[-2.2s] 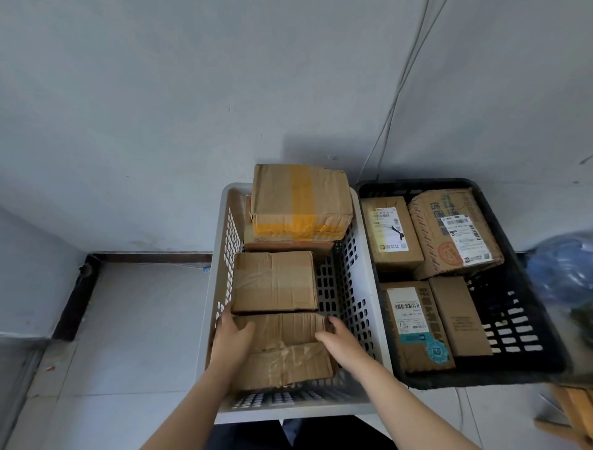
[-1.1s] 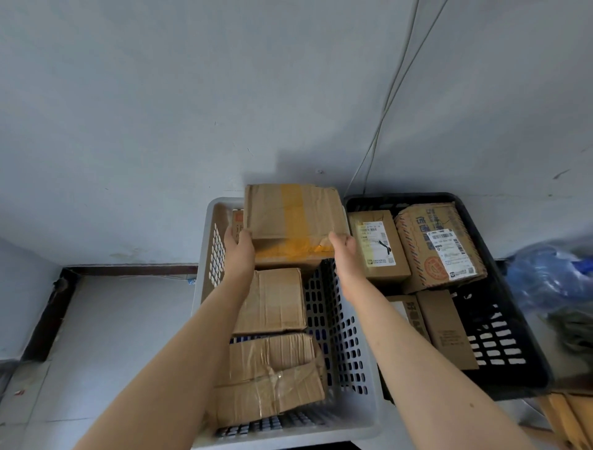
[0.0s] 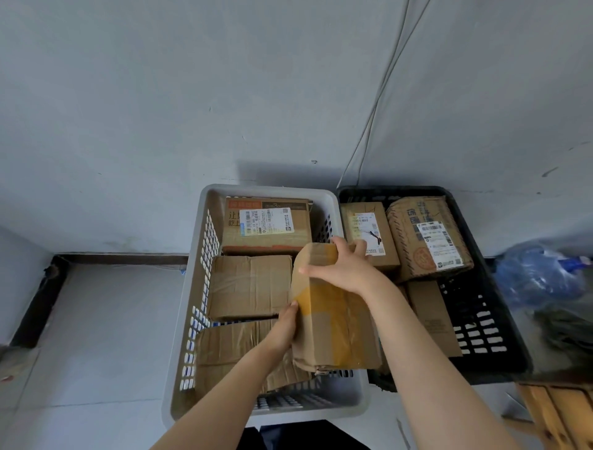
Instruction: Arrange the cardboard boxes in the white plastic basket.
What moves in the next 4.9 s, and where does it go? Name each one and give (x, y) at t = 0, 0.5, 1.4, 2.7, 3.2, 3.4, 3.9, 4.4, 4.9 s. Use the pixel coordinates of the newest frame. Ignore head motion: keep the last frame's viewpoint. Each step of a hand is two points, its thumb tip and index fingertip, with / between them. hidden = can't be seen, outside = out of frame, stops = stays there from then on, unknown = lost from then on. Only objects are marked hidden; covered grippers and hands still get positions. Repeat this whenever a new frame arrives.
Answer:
cardboard box with yellow tape: (335, 311) (320, 293) (316, 285) (377, 328) (321, 344) (326, 329) (336, 294) (281, 214) (281, 214)
crumpled cardboard box with white label and red sticker: (243, 357) (243, 357) (248, 364) (253, 348) (212, 335) (212, 335) (212, 335) (256, 350) (268, 343)
left hand: (293, 298)/(299, 306) (294, 323)/(287, 310) (304, 343)/(290, 346) (248, 372)/(252, 368) (235, 310)/(261, 317) unknown
right hand: (300, 268)/(332, 235) (290, 253)/(321, 229) (283, 245)/(310, 231) (353, 279)/(390, 245) (346, 290)/(351, 274) unknown

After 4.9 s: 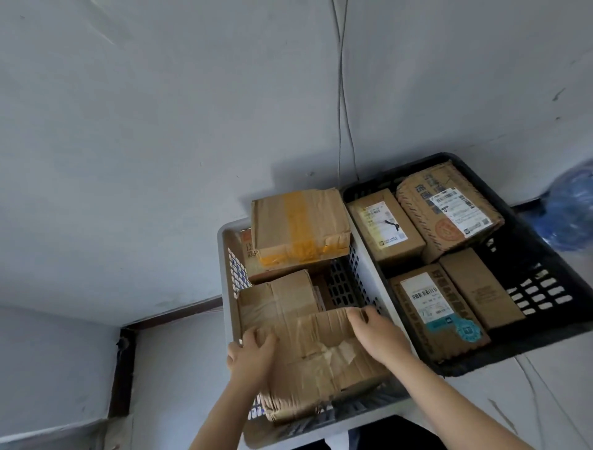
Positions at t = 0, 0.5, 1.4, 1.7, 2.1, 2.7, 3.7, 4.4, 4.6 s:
crumpled cardboard box with white label and red sticker: (317, 360) (276, 237) (291, 192) (291, 192) (291, 192) (291, 192) (312, 359) (298, 328) (289, 315)
small plain cardboard box with clear tape: (278, 301) (278, 301) (279, 309) (286, 324) (323, 356) (323, 362) hidden (328, 387) (328, 387)
left hand: (269, 334)/(255, 328) (157, 194)/(186, 189) (273, 331)/(259, 318) (274, 329)/(243, 326) (290, 356)/(278, 360) (304, 390)/(287, 361) (228, 340)/(241, 333) (266, 337)/(246, 319) (263, 323)/(243, 302)
right hand: (349, 305)/(358, 308) (359, 161)/(351, 162) (327, 302)/(328, 284) (311, 309)/(322, 297) (332, 307)/(345, 320) (353, 374)/(349, 339) (378, 293)/(379, 311) (334, 326)/(337, 295) (339, 291)/(342, 271)

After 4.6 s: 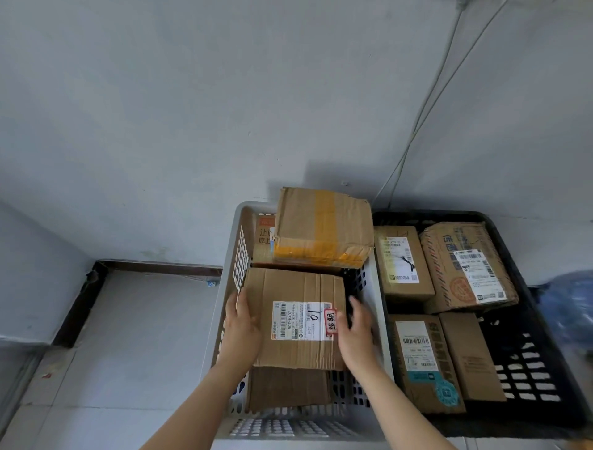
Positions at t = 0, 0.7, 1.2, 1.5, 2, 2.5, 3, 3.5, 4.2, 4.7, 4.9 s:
cardboard box with yellow tape: (324, 227) (323, 251) (302, 359) (302, 355) (307, 351) (303, 413) (302, 415) (297, 417) (299, 403) (296, 389) (294, 395)
left hand: (256, 314)/(243, 286) (252, 241)/(264, 256) (238, 311)/(237, 330) (242, 315)/(263, 333) (242, 312)/(253, 301) (252, 367)/(250, 397) (254, 350)/(241, 403) (246, 372)/(248, 371) (256, 342)/(252, 355) (251, 349)/(241, 350) (249, 355)/(242, 349)
right hand: (340, 310)/(349, 291) (376, 274)/(377, 275) (367, 312)/(354, 326) (370, 320)/(345, 332) (378, 314)/(349, 329) (346, 354)/(345, 397) (340, 377)/(361, 405) (347, 378)/(363, 390) (334, 359)/(333, 364) (318, 367)/(327, 352) (318, 375)/(329, 355)

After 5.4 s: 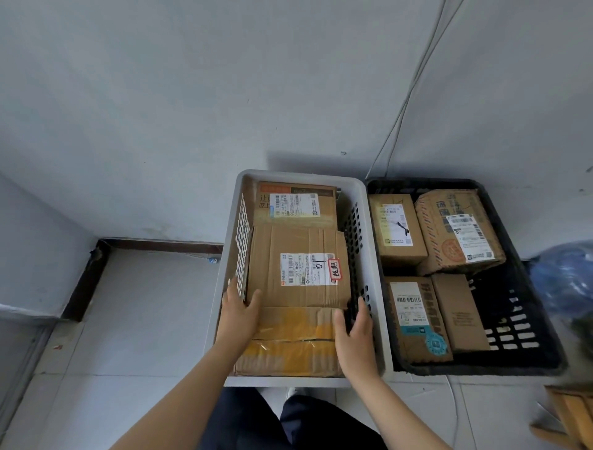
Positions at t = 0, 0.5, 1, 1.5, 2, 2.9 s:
cardboard box with yellow tape: (292, 341) (288, 341) (290, 339) (294, 343) (293, 344) (281, 349)
left hand: (258, 289)/(236, 274) (258, 289)/(244, 286) (283, 333)/(249, 286) (284, 361)/(275, 308) (286, 368)/(277, 314) (249, 337)/(255, 326)
right hand: (338, 310)/(361, 294) (320, 297)/(344, 289) (301, 329)/(350, 292) (303, 340)/(337, 296) (291, 369)/(317, 307) (322, 354)/(334, 321)

